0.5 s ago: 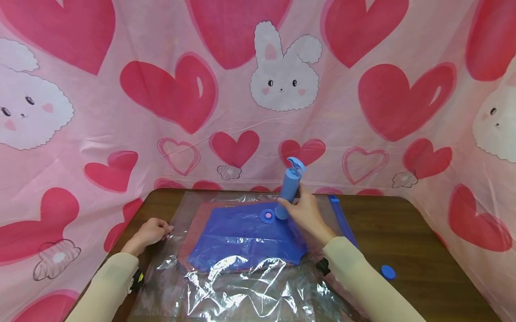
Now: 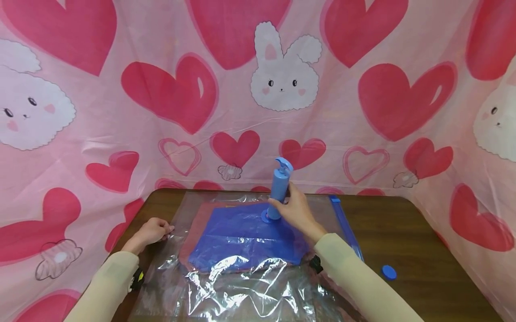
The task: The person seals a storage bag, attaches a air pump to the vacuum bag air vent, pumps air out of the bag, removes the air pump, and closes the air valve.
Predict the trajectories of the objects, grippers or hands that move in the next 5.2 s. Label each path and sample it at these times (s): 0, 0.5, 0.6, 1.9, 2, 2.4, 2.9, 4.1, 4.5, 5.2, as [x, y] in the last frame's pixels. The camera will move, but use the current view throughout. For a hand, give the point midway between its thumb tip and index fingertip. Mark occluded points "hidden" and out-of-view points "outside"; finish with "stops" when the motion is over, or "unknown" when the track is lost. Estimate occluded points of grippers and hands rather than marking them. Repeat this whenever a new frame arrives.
left hand: [167, 235] [170, 225] [178, 215] [275, 190] [274, 191] [276, 191] [279, 196] [276, 195] stops
right hand: [274, 193] [267, 193] [267, 193] [272, 196] [275, 193] [275, 174] [270, 175] [270, 178] [270, 178] [273, 175]

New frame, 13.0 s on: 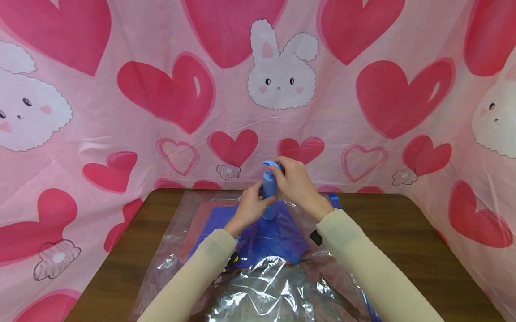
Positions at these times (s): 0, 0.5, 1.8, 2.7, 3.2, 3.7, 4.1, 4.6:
right hand: [269, 167] [273, 146] [271, 154] [275, 123] [276, 127] [270, 168] [271, 165] [280, 107]

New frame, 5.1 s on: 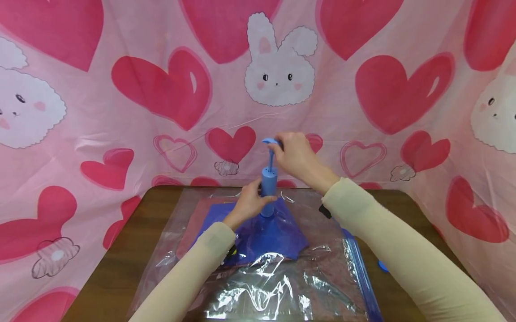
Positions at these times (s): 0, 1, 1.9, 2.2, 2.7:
right hand: [271, 146] [268, 107] [265, 166] [267, 147] [269, 109]

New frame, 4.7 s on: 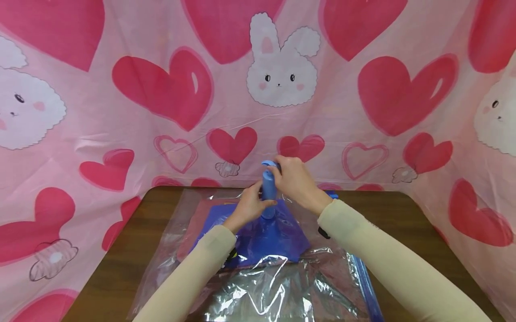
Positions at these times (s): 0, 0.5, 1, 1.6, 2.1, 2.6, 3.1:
right hand: [269, 167] [276, 115] [274, 149] [270, 161] [274, 110] [269, 168] [271, 125]

